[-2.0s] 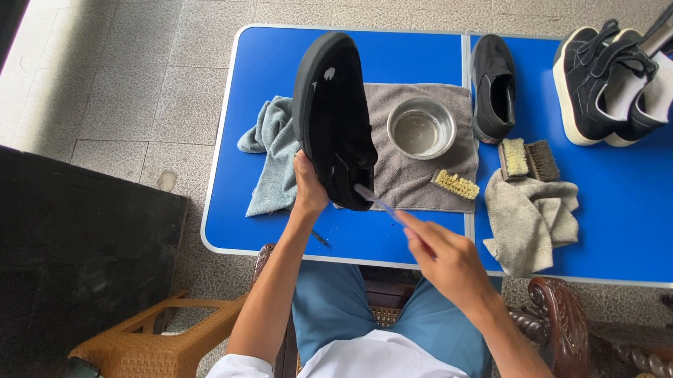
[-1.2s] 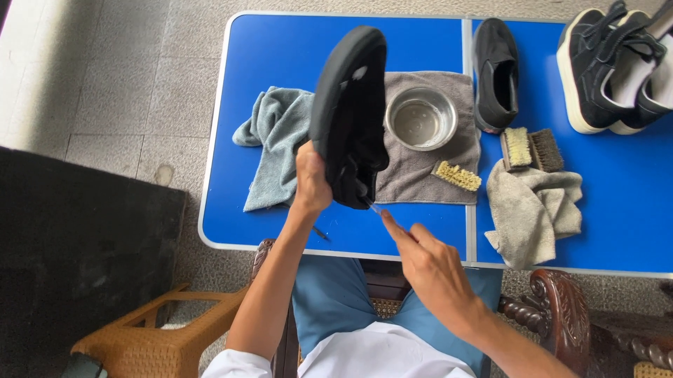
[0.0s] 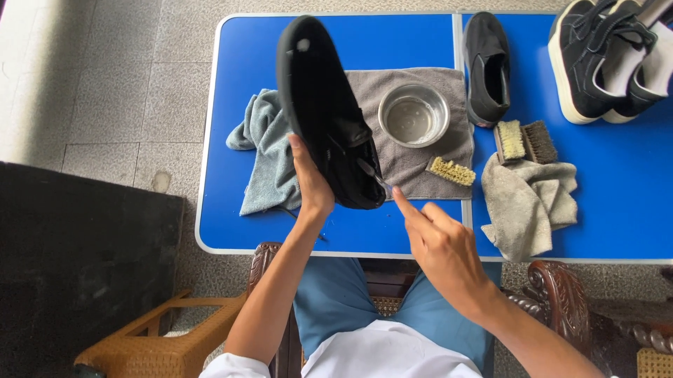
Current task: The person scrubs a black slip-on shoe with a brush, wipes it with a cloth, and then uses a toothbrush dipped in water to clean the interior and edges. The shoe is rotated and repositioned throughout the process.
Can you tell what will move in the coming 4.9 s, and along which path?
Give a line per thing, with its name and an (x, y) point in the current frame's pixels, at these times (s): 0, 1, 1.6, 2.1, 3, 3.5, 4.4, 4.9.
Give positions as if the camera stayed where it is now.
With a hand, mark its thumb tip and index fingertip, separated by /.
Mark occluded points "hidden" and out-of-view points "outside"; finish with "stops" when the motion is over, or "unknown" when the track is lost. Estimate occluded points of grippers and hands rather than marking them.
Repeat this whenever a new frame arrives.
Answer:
black slip-on shoe with white spot on toe: (328, 113) (315, 118) (306, 145) (294, 156) (282, 141) (314, 129) (379, 128) (362, 125)
clear toothbrush with red grip: (392, 190) (390, 201) (394, 207) (397, 229) (400, 226) (387, 206) (408, 198) (402, 203)
left hand: (291, 136)/(323, 110) (283, 158)/(305, 119) (294, 166)/(314, 128) (291, 176)/(310, 147) (291, 172)/(311, 144) (297, 144)/(325, 111) (337, 158)/(339, 124) (316, 131)/(346, 111)
right hand: (410, 221)/(394, 192) (404, 227)/(391, 195) (408, 244)/(398, 204) (410, 257)/(395, 219) (420, 258)/(402, 219) (415, 231)/(393, 203) (438, 200)/(399, 195) (431, 205)/(390, 196)

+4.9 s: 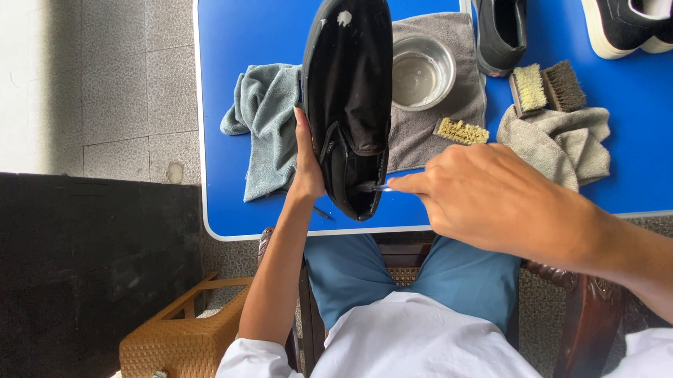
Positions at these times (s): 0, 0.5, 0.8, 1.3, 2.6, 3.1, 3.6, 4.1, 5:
black slip-on shoe with white spot on toe: (349, 100) (367, 107) (371, 113) (395, 106) (399, 106) (397, 134) (399, 147) (394, 137) (365, 114)
clear toothbrush with red grip: (397, 188) (380, 196) (387, 194) (357, 187) (366, 181) (391, 179) (392, 184) (377, 189) (383, 144)
left hand: (296, 114)/(332, 85) (313, 109)/(349, 90) (319, 108)/(366, 93) (339, 147)/(336, 112) (347, 117)/(365, 151) (355, 117)/(395, 134) (362, 120)/(408, 127) (356, 118)/(399, 118) (321, 101)/(355, 123)
right hand: (430, 188)/(385, 180) (417, 185)/(371, 197) (420, 179)/(382, 195) (374, 165)/(380, 178) (372, 155)/(380, 172) (412, 156)/(399, 172) (403, 160)/(401, 174) (395, 155)/(391, 176) (430, 105)/(406, 130)

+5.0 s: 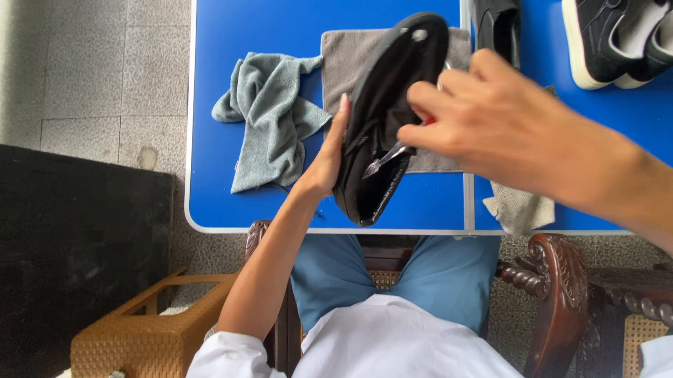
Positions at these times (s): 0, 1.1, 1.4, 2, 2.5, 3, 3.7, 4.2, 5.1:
black slip-on shoe with white spot on toe: (387, 116) (360, 84) (363, 91) (355, 86) (371, 94) (391, 74) (370, 70) (391, 84) (385, 94)
clear toothbrush with red grip: (402, 147) (447, 87) (447, 89) (464, 73) (451, 74) (498, 78) (442, 141) (430, 141) (428, 135)
left hand: (347, 97)/(373, 124) (376, 118)/(324, 60) (368, 123)/(315, 59) (363, 121)/(300, 59) (377, 129)/(320, 64) (380, 132)/(340, 46) (373, 128)/(330, 48) (368, 140)/(362, 62) (363, 139)/(361, 65)
right hand: (451, 114)/(427, 135) (456, 91)/(455, 92) (456, 94)/(455, 93) (473, 87)/(464, 95) (401, 127)/(436, 116) (426, 122)/(465, 118) (463, 148)/(452, 142) (452, 149)/(437, 149) (450, 133)/(439, 144)

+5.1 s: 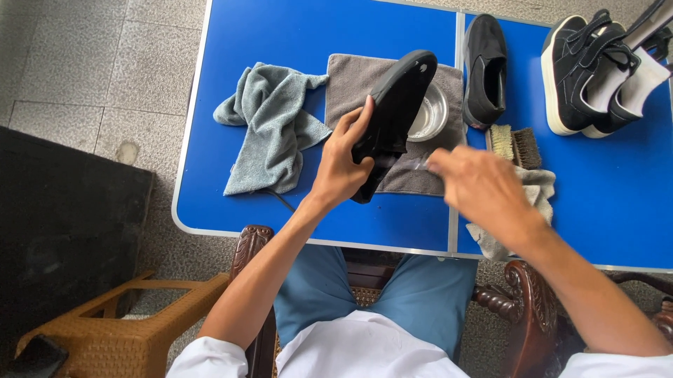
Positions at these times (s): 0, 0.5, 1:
clear toothbrush with red grip: (425, 165) (406, 200) (428, 183)
right hand: (444, 166)/(434, 174) (423, 197)/(415, 203) (437, 194)/(429, 189)

